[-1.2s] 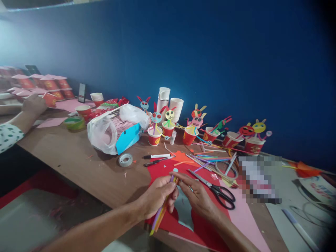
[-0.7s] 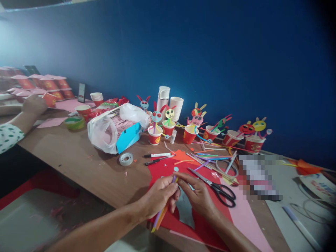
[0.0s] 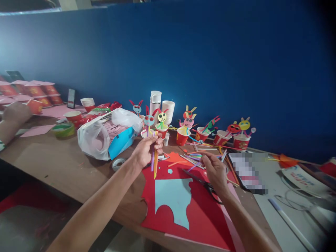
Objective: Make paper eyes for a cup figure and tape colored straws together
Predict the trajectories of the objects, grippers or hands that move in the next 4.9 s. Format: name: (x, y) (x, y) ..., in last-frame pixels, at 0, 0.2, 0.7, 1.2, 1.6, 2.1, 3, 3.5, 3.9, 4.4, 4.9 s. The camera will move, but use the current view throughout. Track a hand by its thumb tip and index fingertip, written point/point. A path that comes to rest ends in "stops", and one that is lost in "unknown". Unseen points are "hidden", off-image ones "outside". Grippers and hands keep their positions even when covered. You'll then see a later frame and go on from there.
bundle of purple, yellow and orange straws: (155, 153) (157, 155) (156, 154) (156, 155) (144, 144) (145, 142) (149, 145) (129, 144) (109, 143) (100, 149) (130, 144)
small clear tape roll: (118, 164) (118, 164) (118, 164) (118, 164) (118, 164) (118, 164) (118, 164) (118, 164) (118, 164) (118, 164) (143, 161)
left hand: (160, 138)/(160, 137) (162, 140)/(162, 139) (160, 141)/(160, 140) (161, 141)/(163, 143) (147, 131)/(149, 131) (148, 130)/(150, 129) (152, 133)/(154, 134) (129, 131)/(131, 130) (106, 130)/(106, 127) (97, 136)/(97, 134) (132, 131)/(134, 131)
right hand: (204, 156)/(200, 153) (204, 156)/(201, 155) (193, 165)/(190, 166) (200, 161)/(197, 160) (200, 161)/(196, 161) (200, 162)/(197, 161) (199, 163)/(195, 163) (194, 166)/(193, 170) (188, 167)/(187, 170) (131, 169)/(130, 167) (142, 168)/(139, 163)

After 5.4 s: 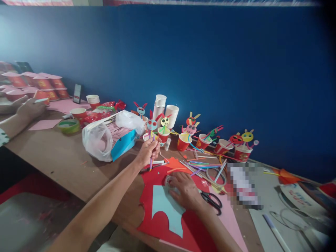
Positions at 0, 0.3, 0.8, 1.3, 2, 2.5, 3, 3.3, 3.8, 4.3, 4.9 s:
thin black pen: (150, 168) (150, 168) (153, 166) (171, 155) (171, 153) stops
pile of multicolored straws: (202, 165) (202, 165) (202, 165) (202, 165) (202, 165) (195, 165) (196, 165) (199, 165) (200, 163) (200, 160) (199, 154)
left hand: (160, 141)/(160, 142) (155, 140)/(156, 141) (153, 139)/(154, 140) (155, 142)/(156, 143) stops
right hand: (172, 190)/(170, 184) (169, 168)/(166, 169) (166, 162)/(163, 161) (181, 156)/(181, 156) (168, 158)/(168, 159) (204, 164)/(202, 162) (200, 172)/(198, 172) (211, 167)/(209, 166) (201, 170)/(203, 170) (196, 167)/(202, 169) (205, 162)/(203, 161)

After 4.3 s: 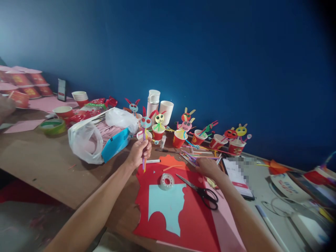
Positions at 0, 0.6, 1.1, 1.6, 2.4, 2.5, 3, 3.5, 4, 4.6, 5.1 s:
translucent white stick: (215, 167) (215, 167) (215, 167) (215, 167) (215, 167) (215, 167) (215, 167) (215, 167) (215, 167) (209, 162) (216, 151)
pile of multicolored straws: (195, 157) (194, 150) (191, 148) (191, 150) (189, 150) (189, 150) (190, 150) (196, 151) stops
right hand: (192, 164)/(198, 165) (201, 157)/(198, 157) (198, 152)/(198, 149) (192, 145)/(193, 146) (192, 149)/(196, 150) (191, 148)/(195, 149) (190, 147)/(194, 148) (205, 150)/(206, 151) (219, 158)/(216, 156) (217, 159)/(212, 155) (215, 155)/(212, 153)

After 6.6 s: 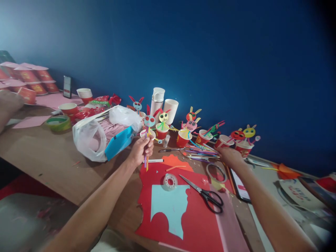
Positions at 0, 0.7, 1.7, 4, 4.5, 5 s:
right hand: (218, 152)/(217, 152) (230, 164)/(231, 168) (230, 186)/(231, 188) unknown

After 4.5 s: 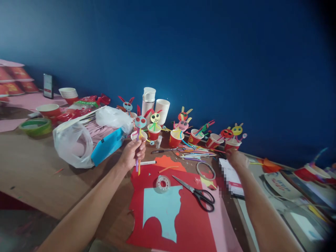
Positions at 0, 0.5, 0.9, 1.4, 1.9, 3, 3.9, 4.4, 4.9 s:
bundle of purple, yellow and orange straws: (138, 153) (139, 153) (139, 154) (138, 154) (138, 153) (136, 154) (106, 199) (101, 206) (101, 215)
left hand: (143, 142)/(145, 141) (144, 141)/(145, 142) (144, 142)/(145, 142) (144, 142)/(146, 142) (143, 141)/(144, 141) (142, 142)/(142, 142) (112, 174)/(113, 175) (107, 182)/(109, 181) (111, 186)/(113, 186)
right hand: (227, 151)/(226, 152) (220, 150)/(220, 150) (216, 151)/(217, 152) (209, 150)/(208, 150) (207, 150)/(209, 149) (207, 160)/(205, 156) (167, 175)/(165, 172) (178, 169)/(175, 164) (165, 194)/(162, 189)

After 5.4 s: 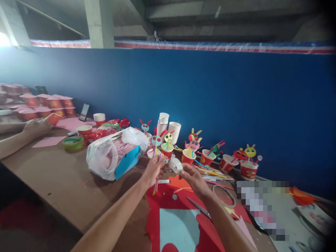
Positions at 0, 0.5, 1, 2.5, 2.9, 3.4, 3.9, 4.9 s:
bundle of purple, yellow and orange straws: (157, 174) (156, 179) (158, 180) (162, 187) (160, 188) (161, 188) stops
small clear tape roll: (176, 165) (171, 172) (173, 173) stops
left hand: (168, 156)/(167, 160) (168, 166)/(168, 166) (169, 166)/(167, 169) (172, 177)/(165, 178) (170, 175)/(165, 178) (171, 175)/(165, 179) (171, 178)/(165, 180) (172, 175)/(165, 179)
right hand: (181, 171)/(178, 169) (175, 177)/(171, 174) (179, 171)/(173, 170) (175, 172)/(173, 177) (176, 173)/(173, 173) (176, 173)/(174, 172) (177, 173)/(175, 174) (177, 173)/(174, 177)

